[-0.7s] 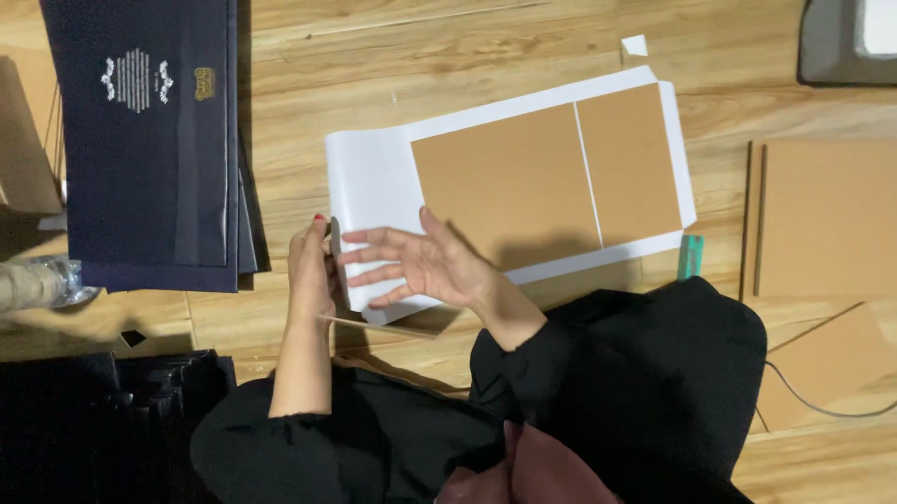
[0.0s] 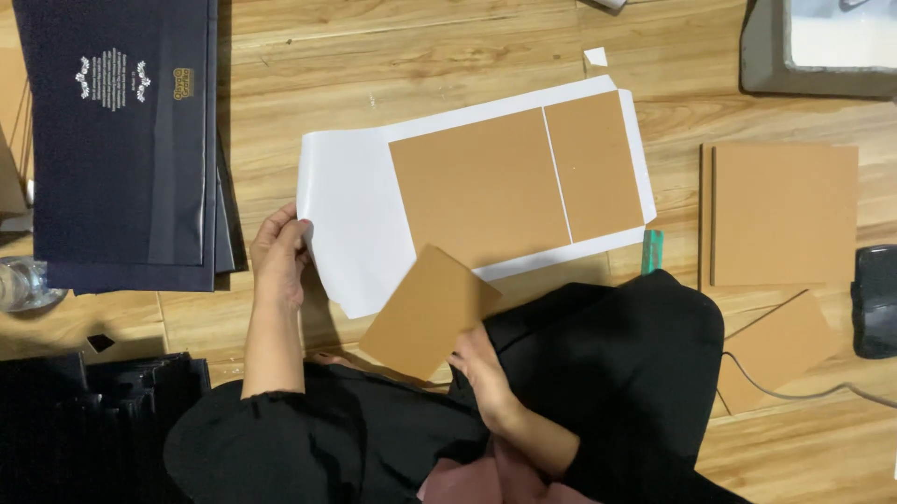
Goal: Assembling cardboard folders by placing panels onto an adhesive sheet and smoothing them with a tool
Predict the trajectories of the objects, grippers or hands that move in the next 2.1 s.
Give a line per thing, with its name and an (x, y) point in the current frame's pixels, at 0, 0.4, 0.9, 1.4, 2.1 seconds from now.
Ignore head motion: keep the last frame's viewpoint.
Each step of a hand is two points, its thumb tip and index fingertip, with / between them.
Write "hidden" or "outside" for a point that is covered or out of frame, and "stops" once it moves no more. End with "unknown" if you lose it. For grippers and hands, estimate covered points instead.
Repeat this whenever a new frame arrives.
small brown cardboard panel: (428, 314) (391, 216) (358, 222) stops
left hand: (304, 224)/(298, 205) (310, 234)/(291, 211) (304, 235)/(290, 213) (331, 241)/(306, 211) (337, 273)/(311, 204)
right hand: (479, 338)/(460, 328) (431, 221)/(435, 195) (398, 217)/(398, 193) (394, 219)/(393, 191) (400, 260)/(390, 196)

